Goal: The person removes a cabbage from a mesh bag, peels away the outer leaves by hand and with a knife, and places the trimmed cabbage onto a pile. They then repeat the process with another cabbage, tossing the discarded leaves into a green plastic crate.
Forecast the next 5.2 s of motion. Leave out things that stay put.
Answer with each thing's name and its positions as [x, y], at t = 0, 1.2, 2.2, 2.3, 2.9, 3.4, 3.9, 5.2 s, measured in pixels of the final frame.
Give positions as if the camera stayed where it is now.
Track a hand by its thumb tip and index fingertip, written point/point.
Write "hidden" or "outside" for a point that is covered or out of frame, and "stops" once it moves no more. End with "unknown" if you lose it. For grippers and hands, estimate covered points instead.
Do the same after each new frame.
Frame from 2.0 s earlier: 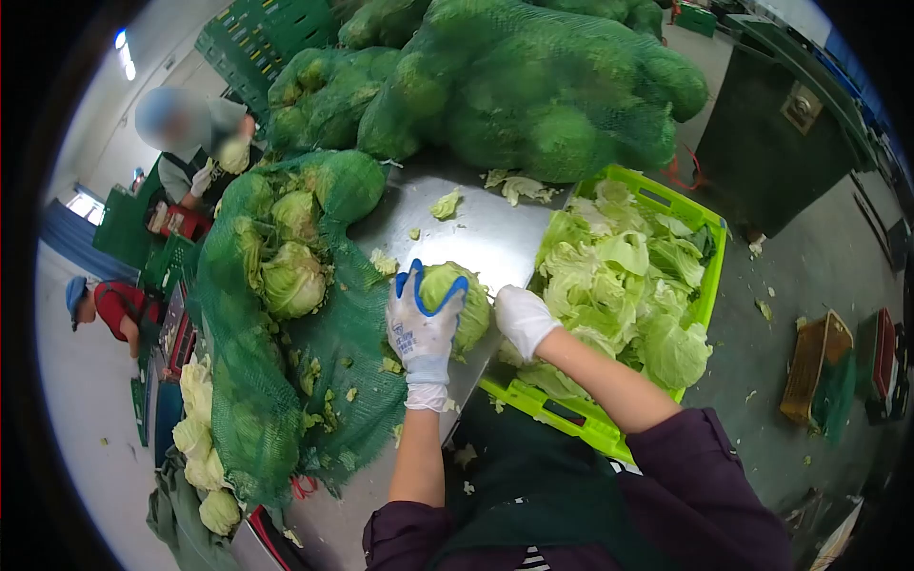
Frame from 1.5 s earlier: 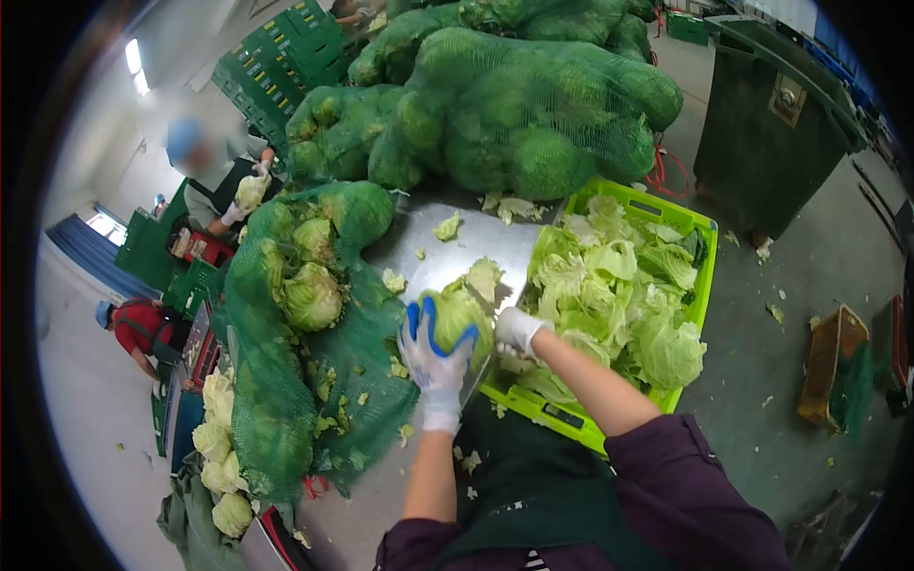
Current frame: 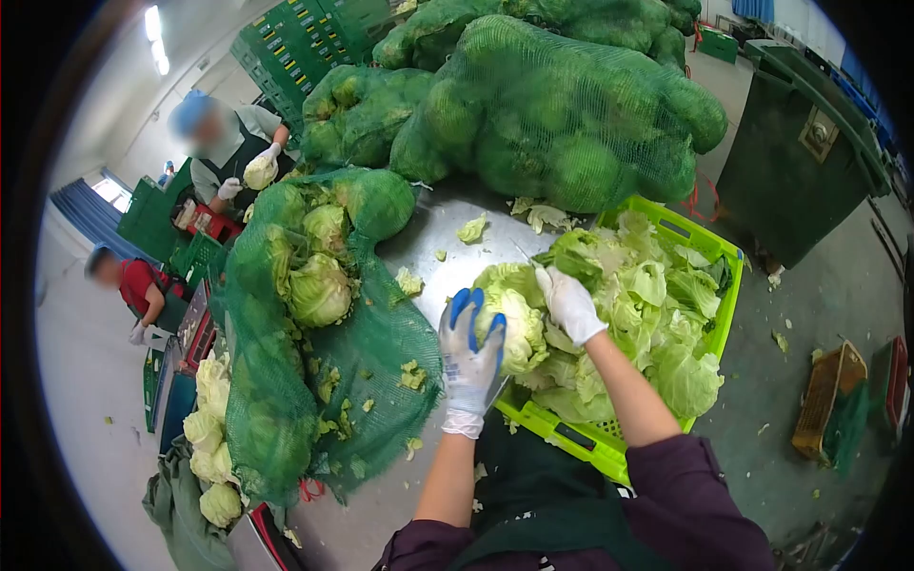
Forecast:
pale green cabbage: [507, 325] [462, 341] [458, 346] [457, 342] [481, 326] [482, 330] [445, 331] [488, 340]
small knife: [540, 271] [498, 301] hidden hidden hidden hidden [493, 289] hidden
left hand: [496, 323]/[475, 300] [442, 358]/[414, 329] [460, 353]/[425, 302] [461, 344]/[424, 297] [486, 318]/[445, 284] [494, 346]/[461, 284] [425, 334]/[402, 314] [475, 333]/[453, 307]
right hand: [539, 271]/[547, 280] [486, 344]/[503, 305] [530, 287]/[540, 291] [539, 279]/[549, 269] [531, 282]/[530, 282] [495, 304]/[512, 294] [485, 320]/[500, 283] [514, 340]/[527, 318]

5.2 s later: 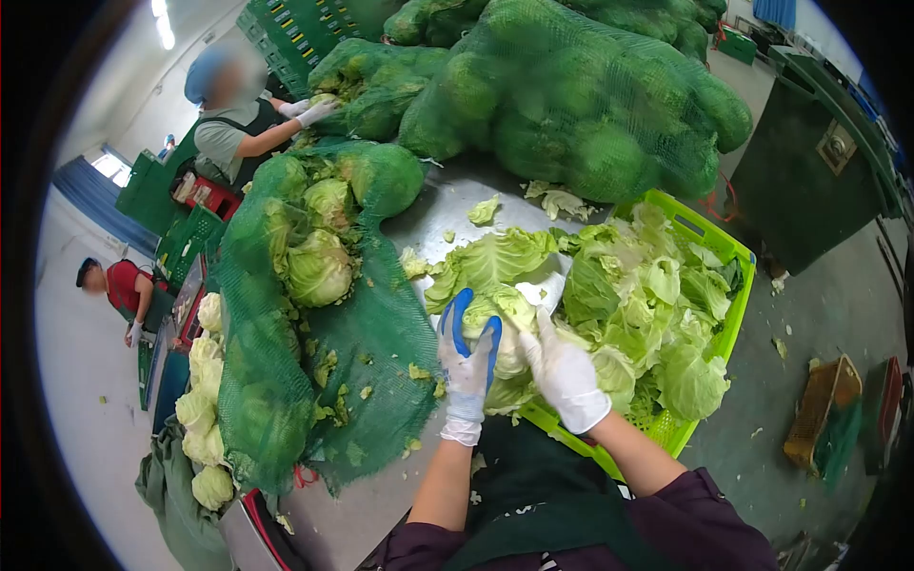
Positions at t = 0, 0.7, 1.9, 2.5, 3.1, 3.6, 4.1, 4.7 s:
pale green cabbage: [500, 331] [499, 333] [462, 331] [437, 339] [495, 362] [520, 391] [211, 436] [189, 469]
small knife: hidden hidden [557, 297] [628, 247] [636, 262] [558, 317] hidden hidden
left hand: [487, 323]/[464, 294] [497, 324]/[471, 299] [484, 357]/[450, 309] [381, 360]/[413, 326] [443, 381]/[482, 349] [468, 404]/[504, 369] [196, 481]/[191, 440] [182, 485]/[177, 474]
right hand: [528, 333]/[541, 309] [530, 335]/[549, 306] [549, 327]/[572, 293] [635, 293]/[638, 277] [630, 300]/[643, 297] [536, 367]/[541, 366] [537, 319]/[542, 315] [554, 293]/[555, 289]

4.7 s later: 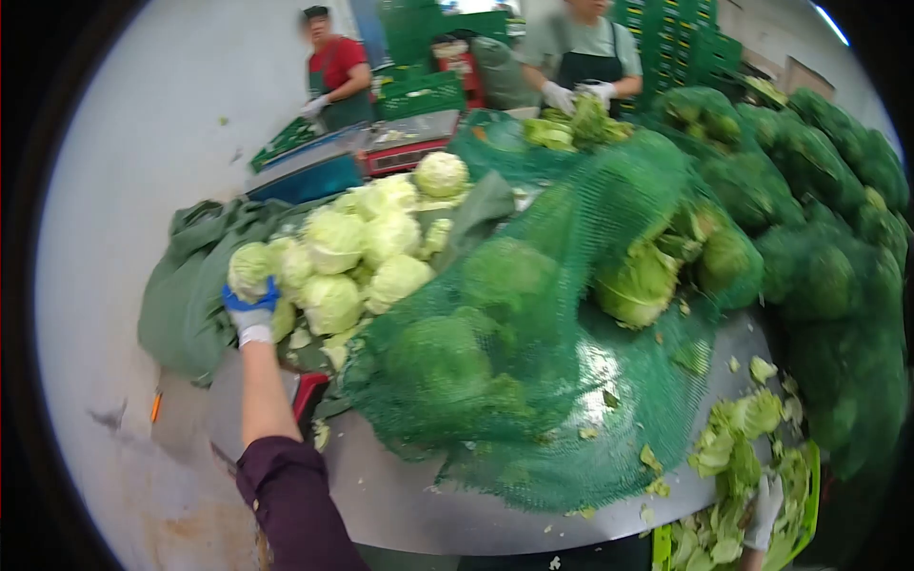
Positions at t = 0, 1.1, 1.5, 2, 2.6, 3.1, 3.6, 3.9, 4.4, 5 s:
pale green cabbage: [636, 284] [637, 306] [629, 349] [659, 424] [728, 473] [717, 451] [724, 448] [707, 433] [716, 458] [695, 451]
small knife: hidden [780, 440] [759, 439] [722, 437] [752, 494] [728, 472] [738, 466] [736, 431] [732, 460] [750, 452]
loose green cabbage leaves: [733, 435] [788, 431] [779, 428] stops
left hand: [231, 281]/[237, 265] [684, 374]/[694, 342] [653, 351]/[651, 316] [673, 445]/[669, 391] [748, 513]/[772, 457] [758, 447]/[757, 409] [764, 435]/[757, 397] [744, 411]/[738, 387] [758, 456]/[764, 415] [724, 462]/[721, 414]
right hand: [763, 478]/[762, 474] [767, 460]/[761, 465] [716, 458]/[712, 445] [695, 470]/[693, 445] [742, 517]/[759, 497] [721, 491]/[726, 491] [734, 477]/[734, 475] [720, 467]/[718, 459] [728, 489]/[746, 471] [733, 468]/[723, 466]

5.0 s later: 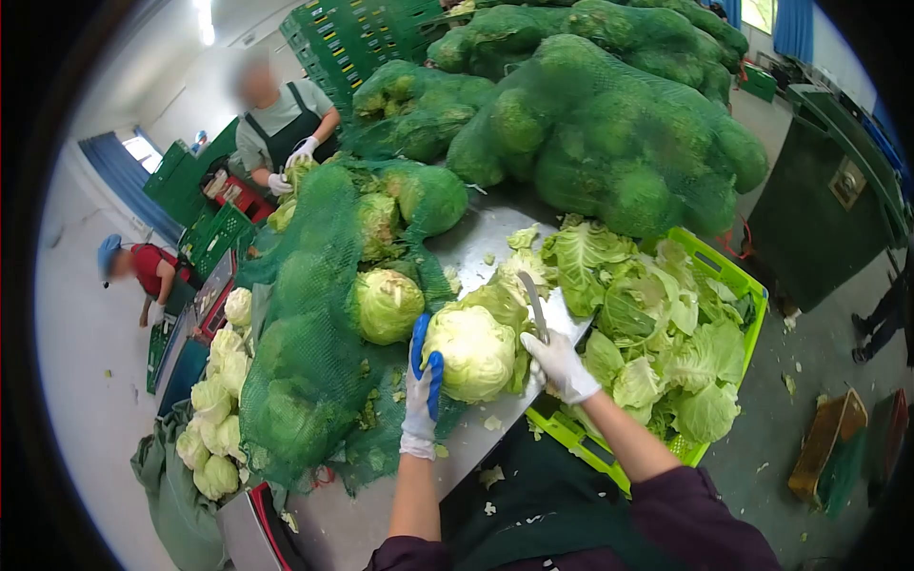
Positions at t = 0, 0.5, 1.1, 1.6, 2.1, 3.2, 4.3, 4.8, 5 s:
pale green cabbage: [470, 353] [488, 341] [498, 345] [485, 342] [506, 326] [510, 324] [489, 334] stops
small knife: [537, 311] [536, 296] [529, 264] [527, 325] hidden hidden hidden [519, 260] [549, 279]
heap of pale cabbage leaves: [511, 285] [511, 285] [502, 272] [483, 270] stops
left hand: [444, 354]/[430, 320] [484, 335]/[456, 295] [494, 346]/[462, 307] [466, 350]/[436, 325] [512, 318]/[478, 289] [510, 331]/[489, 298] [481, 344]/[457, 308] [489, 347]/[466, 306] [469, 346]/[449, 309]
right hand: [520, 338]/[528, 340] [528, 324]/[540, 308] [535, 277]/[545, 287] [515, 342]/[534, 310] [528, 307]/[541, 283] [546, 298]/[558, 295] [520, 298]/[531, 270] [521, 276]/[528, 274] [538, 291]/[558, 287]

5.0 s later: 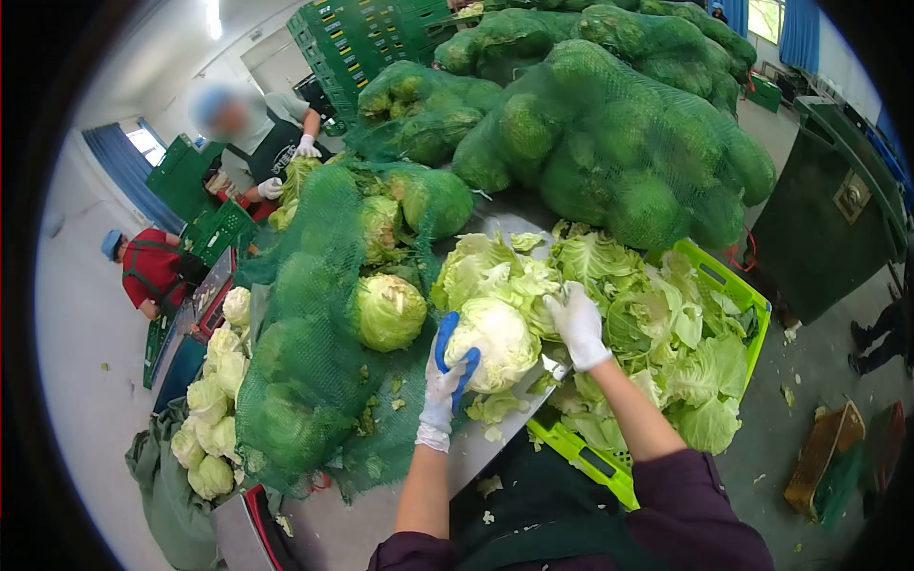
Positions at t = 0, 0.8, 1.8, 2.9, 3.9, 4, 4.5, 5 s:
pale green cabbage: [493, 344] [523, 346] [515, 352] [528, 351] [530, 351] [520, 354] [511, 363] [484, 370]
small knife: [554, 290] [568, 324] [562, 332] [592, 300] [582, 315] [587, 329] [561, 328] [531, 327]
left hand: [472, 357]/[452, 318] [500, 319]/[493, 299] [474, 342]/[471, 325] [506, 343]/[504, 323] [502, 344]/[499, 324] [492, 350]/[489, 328] [490, 352]/[484, 347] [462, 367]/[451, 344]
right hand: [543, 301]/[563, 298] [559, 349]/[579, 314] [539, 355]/[553, 338] [581, 316]/[595, 311] [559, 345]/[582, 315] [565, 348]/[591, 323] [537, 336]/[547, 317] [522, 354]/[524, 319]

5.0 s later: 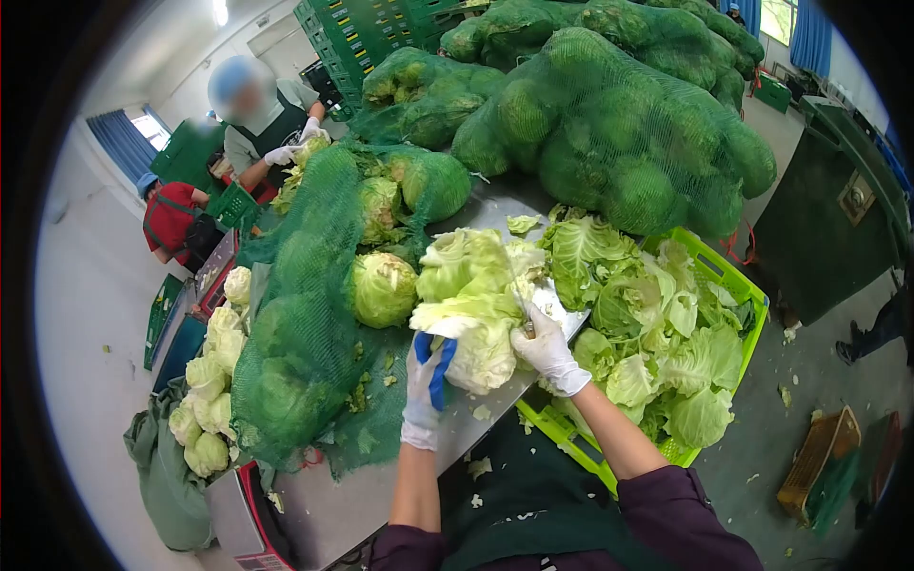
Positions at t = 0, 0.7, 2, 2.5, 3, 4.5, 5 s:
pale green cabbage: [473, 347] [490, 338] [469, 357] [418, 357] [463, 347] [547, 418] [188, 413]
small knife: [521, 305] hidden [500, 309] [487, 278] hidden hidden hidden
heap of pale cabbage leaves: [476, 267] [476, 267] [476, 267] [476, 267] [527, 284] [648, 331] [638, 319]
left hand: [451, 342]/[442, 320] [485, 316]/[468, 281] [454, 348]/[433, 326] [438, 371]/[430, 338] [436, 349]/[454, 324] [516, 402]/[531, 385] [173, 434]/[173, 400]
right hand: [511, 332]/[515, 297] [491, 289]/[520, 287] [489, 336]/[519, 304] [491, 299]/[517, 292] [510, 234]/[533, 222] [703, 310]/[712, 288] [716, 312]/[721, 312]

